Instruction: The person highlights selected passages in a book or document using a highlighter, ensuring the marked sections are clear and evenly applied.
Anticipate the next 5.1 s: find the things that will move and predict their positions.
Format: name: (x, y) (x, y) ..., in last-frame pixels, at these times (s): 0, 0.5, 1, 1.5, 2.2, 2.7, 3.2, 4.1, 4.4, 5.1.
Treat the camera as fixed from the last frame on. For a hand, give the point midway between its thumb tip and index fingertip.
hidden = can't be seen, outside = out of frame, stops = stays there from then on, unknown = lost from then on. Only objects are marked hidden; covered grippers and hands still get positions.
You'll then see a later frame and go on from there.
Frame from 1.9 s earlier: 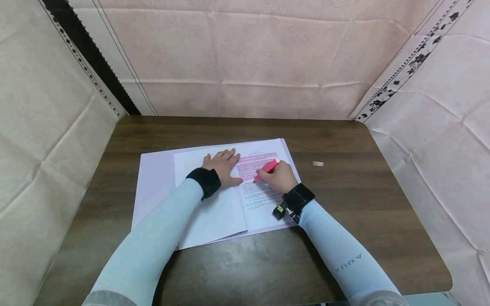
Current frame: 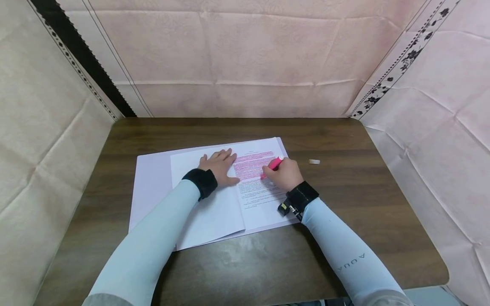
pink highlighter: (273, 166) (276, 165) (279, 163) (282, 162) (288, 161) (292, 160) (288, 158) (247, 167) stops
right hand: (265, 172) (269, 171) (272, 170) (275, 169) (281, 167) (285, 167) (280, 166) (240, 173) stops

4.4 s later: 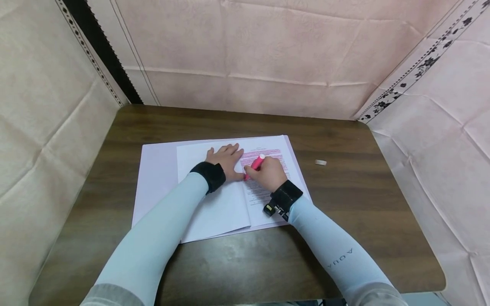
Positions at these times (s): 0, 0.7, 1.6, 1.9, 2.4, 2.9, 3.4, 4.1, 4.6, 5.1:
pink highlighter: (256, 166) (256, 165) (262, 165) (264, 164) (268, 163) (273, 163) (277, 162) (281, 162) (285, 161) (289, 161)
right hand: (248, 172) (250, 172) (254, 172) (257, 171) (261, 170) (265, 170) (269, 169) (274, 169) (277, 168) (281, 168)

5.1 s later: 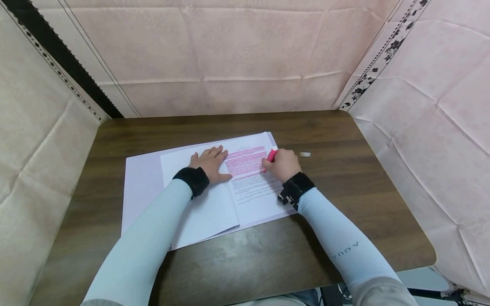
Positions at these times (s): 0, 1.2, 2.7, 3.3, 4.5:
pink highlighter: (271, 157) (279, 154) (238, 166) (237, 166) (242, 163)
right hand: (264, 165) (272, 162) (232, 173) (231, 174) (236, 172)

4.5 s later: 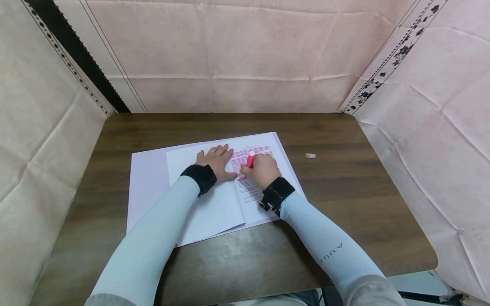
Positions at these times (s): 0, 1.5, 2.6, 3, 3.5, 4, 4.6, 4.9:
pink highlighter: (250, 162) (256, 161) (262, 159) (264, 158) (268, 157) (271, 156) (276, 156) (280, 155)
right hand: (244, 170) (249, 168) (256, 167) (258, 166) (262, 165) (266, 165) (271, 163) (274, 162)

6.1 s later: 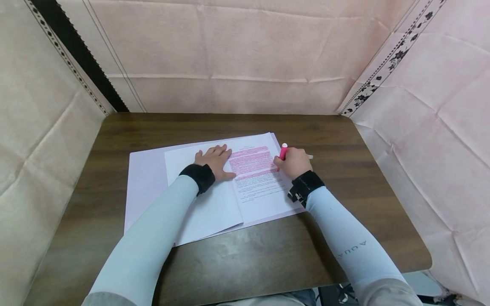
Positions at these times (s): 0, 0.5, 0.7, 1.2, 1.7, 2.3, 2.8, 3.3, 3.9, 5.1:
pink highlighter: (283, 154) (250, 163) (245, 164) (242, 165) (241, 166) (243, 165) (244, 164) (246, 163) (248, 162) (254, 161)
right hand: (276, 162) (242, 170) (237, 172) (234, 173) (234, 173) (236, 171) (239, 171) (240, 171) (243, 170) (248, 168)

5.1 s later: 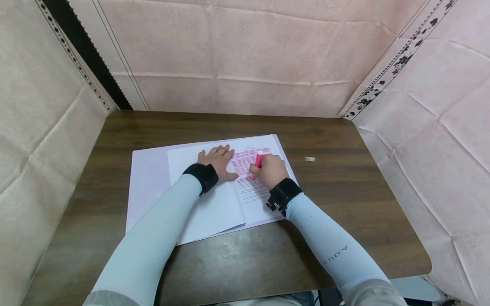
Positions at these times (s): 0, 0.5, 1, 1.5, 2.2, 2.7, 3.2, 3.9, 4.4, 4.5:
pink highlighter: (258, 162) (261, 161) (265, 160) (268, 159) (273, 158) (276, 157) (281, 156) (285, 156) stops
right hand: (251, 169) (255, 168) (258, 168) (261, 167) (266, 165) (270, 164) (274, 164) (277, 164) stops

